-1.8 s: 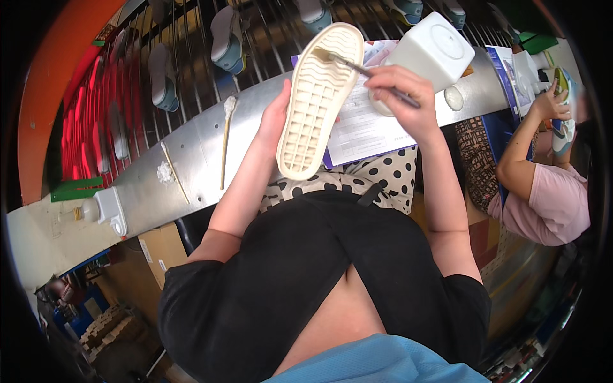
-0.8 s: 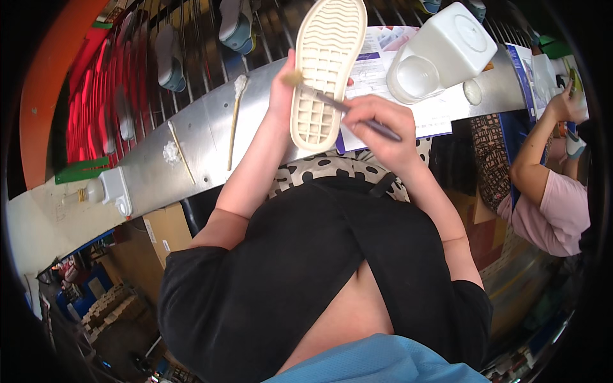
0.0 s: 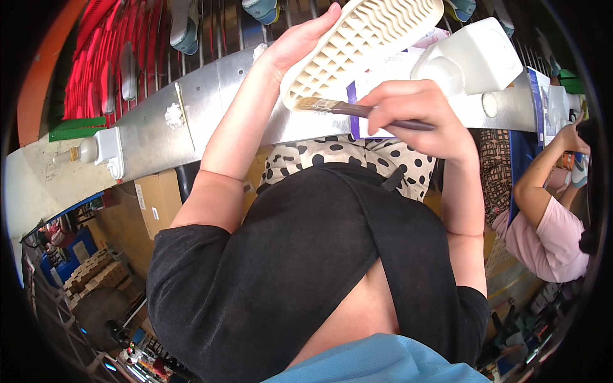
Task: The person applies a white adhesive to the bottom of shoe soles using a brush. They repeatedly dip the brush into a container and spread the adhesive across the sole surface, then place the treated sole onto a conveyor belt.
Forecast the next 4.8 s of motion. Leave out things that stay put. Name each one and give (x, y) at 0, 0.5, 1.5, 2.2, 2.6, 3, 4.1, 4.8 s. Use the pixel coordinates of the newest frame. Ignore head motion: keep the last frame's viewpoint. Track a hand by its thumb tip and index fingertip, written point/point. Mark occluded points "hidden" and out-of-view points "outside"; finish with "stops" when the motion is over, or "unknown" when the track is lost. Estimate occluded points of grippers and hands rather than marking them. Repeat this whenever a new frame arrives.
adhesive brush with dark handle: (364, 112) (478, 79) (472, 81) (485, 108) (472, 107) (456, 95) (447, 60) (421, 81)
cream shoe sole: (359, 46) outside hidden hidden hidden hidden hidden hidden
cream shoe sole: hidden hidden hidden hidden (429, 11) (368, 66) (378, 74) (364, 56)
right hand: (393, 126)/(376, 126) (496, 111)/(499, 103) (487, 106)/(490, 98) (497, 127)/(498, 122) (473, 114)/(476, 107) (453, 96)/(454, 90) (449, 66)/(452, 62) (422, 101)/(423, 92)

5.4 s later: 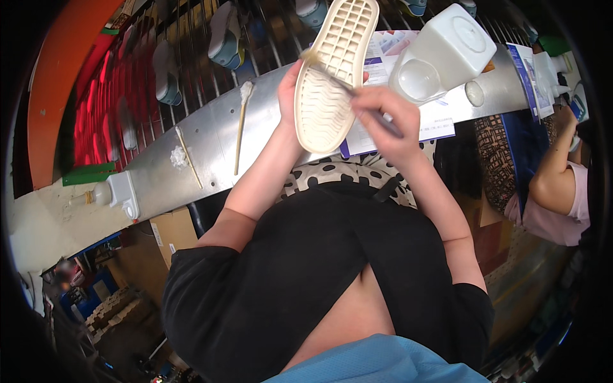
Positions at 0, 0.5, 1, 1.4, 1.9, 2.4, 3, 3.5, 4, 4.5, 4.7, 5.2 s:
adhesive brush with dark handle: (351, 92) (329, 150) (379, 60) (317, 104) (446, 97) (442, 100) (408, 104) (420, 59) (413, 61) (363, 127) (392, 54) (410, 53)
cream shoe sole: (334, 73) (317, 63) (338, 76) (348, 68) (280, 57) (333, 80) (351, 90) (354, 99) (354, 95) (325, 71) (339, 86) (346, 88)
left hand: (301, 60)/(341, 49) (276, 49)/(325, 36) (303, 51)/(339, 52) (319, 50)/(348, 51) (281, 77)/(289, 54) (304, 63)/(347, 66) (329, 67)/(366, 75) (326, 79)/(369, 90) (327, 77)/(371, 88) (296, 52)/(338, 55) (312, 65)/(355, 72) (319, 66)/(363, 75)
right hand: (357, 109)/(353, 102) (344, 159)/(339, 156) (386, 93)/(381, 70) (314, 142)/(312, 121) (450, 100)/(449, 91) (445, 112)/(447, 103) (429, 111)/(427, 104) (421, 63)/(424, 58) (409, 64)/(413, 62) (369, 139)/(365, 134) (398, 65)/(391, 59) (400, 58)/(396, 51)

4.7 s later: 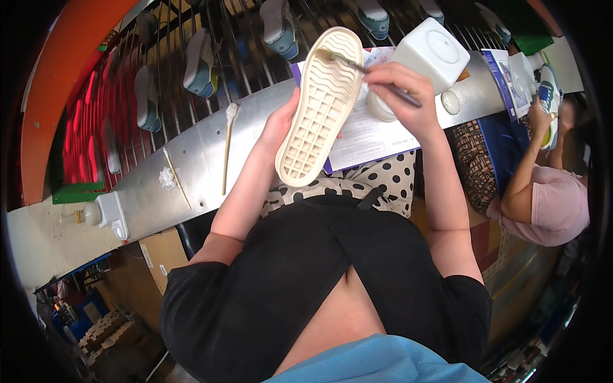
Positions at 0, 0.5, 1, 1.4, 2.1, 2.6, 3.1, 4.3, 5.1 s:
adhesive brush with dark handle: (369, 74) (386, 71) (330, 130) (329, 146) (383, 123) (414, 107) (422, 114) (415, 108) (414, 105)
cream shoe sole: (320, 105) (326, 107) (305, 91) (304, 84) (281, 61) outside hidden hidden hidden
cream shoe sole: hidden hidden hidden hidden hidden hidden hidden (312, 111) (330, 115)
left hand: (294, 87)/(335, 92) (300, 88)/(342, 95) (276, 73)/(319, 70) (266, 59)/(310, 59) (240, 64)/(254, 45) unknown
right hand: (375, 85)/(368, 79) (376, 78)/(373, 71) (338, 140)/(332, 136) (343, 158)/(335, 158) (413, 141)/(413, 136) (432, 127)/(434, 117) (431, 130)/(434, 122) (412, 106)/(413, 104) (437, 121)/(432, 115)

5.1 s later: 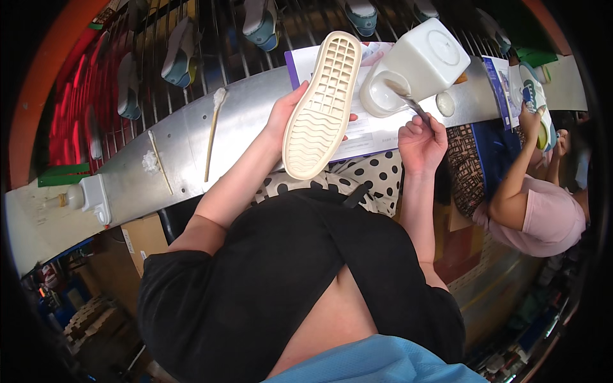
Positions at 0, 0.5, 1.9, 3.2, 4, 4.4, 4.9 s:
adhesive brush with dark handle: (410, 102) (394, 78) (314, 140) (410, 107) (386, 111) (376, 85) (405, 77)
cream shoe sole: (323, 105) (330, 109) (310, 74) (257, 71) (324, 100) (333, 105) (333, 104)
left hand: (305, 81)/(340, 83) (310, 83)/(350, 90) (285, 55)/(327, 45) (250, 90)/(268, 54) (297, 74)/(336, 84) (299, 79)/(342, 89) (299, 87)/(342, 96)
right hand: (431, 120)/(427, 114) (392, 82)/(397, 76) (323, 148)/(321, 144) (406, 109)/(405, 105) (412, 119)/(408, 114) (379, 96)/(383, 88) (402, 77)/(407, 78)

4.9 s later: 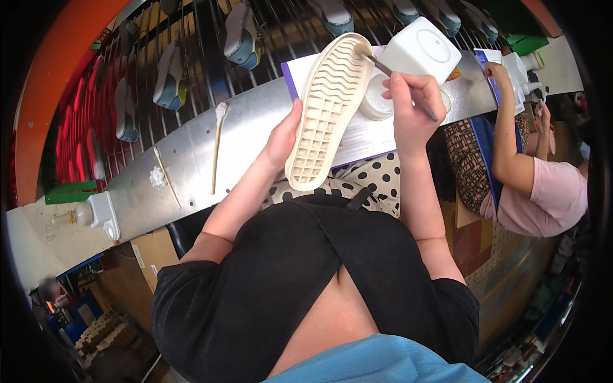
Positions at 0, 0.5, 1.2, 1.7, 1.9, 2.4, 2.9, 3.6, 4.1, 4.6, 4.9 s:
adhesive brush with dark handle: (395, 79) (322, 164) (384, 70) (314, 129) (317, 150) (318, 160) (306, 113) (359, 94) (413, 83) (412, 93) (405, 96)
cream shoe sole: (329, 111) (298, 86) (313, 107) (297, 90) (284, 86) (310, 81) (278, 78) (282, 81) (221, 42) hidden hidden
left hand: (294, 98)/(337, 103) (264, 70)/(310, 74) (280, 88)/(325, 94) (258, 73)/(300, 69) (248, 63)/(294, 60) (272, 55)/(308, 64) (248, 68)/(278, 53) (252, 69)/(285, 58) (142, 62)/(205, 19) unknown
right hand: (392, 79)/(397, 80) (325, 164)/(325, 158) (385, 79)/(383, 75) (323, 143)/(319, 139) (330, 165)/(323, 162) (338, 160)/(327, 164) (301, 162)/(296, 141) (338, 138)/(342, 113) (389, 111)/(401, 88) (398, 113)/(402, 93) (398, 116)/(396, 96)

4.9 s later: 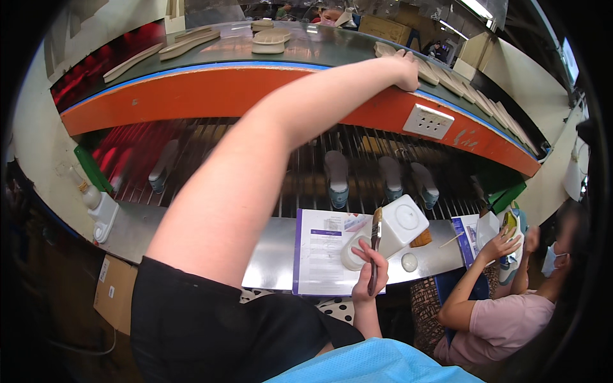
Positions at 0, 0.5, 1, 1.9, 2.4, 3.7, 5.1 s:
adhesive brush with dark handle: (374, 251) (375, 259) (379, 258) (380, 263) (372, 258) (360, 228) (364, 238)
cream shoe sole: (389, 52) (391, 61) (357, 104) (307, 251) (315, 254) (316, 245) (305, 236)
left hand: (419, 85)/(413, 62) (387, 68)/(385, 63) (338, 144)/(320, 98) (297, 230)/(320, 236) (305, 233)/(329, 238) (304, 221)/(331, 229) (292, 210)/(319, 221)
right hand: (366, 264)/(369, 250) (372, 269)/(369, 257) (378, 263)/(381, 257) (380, 267)/(381, 263) (387, 270)/(382, 266) (355, 236)/(355, 232) (366, 245)/(366, 240)

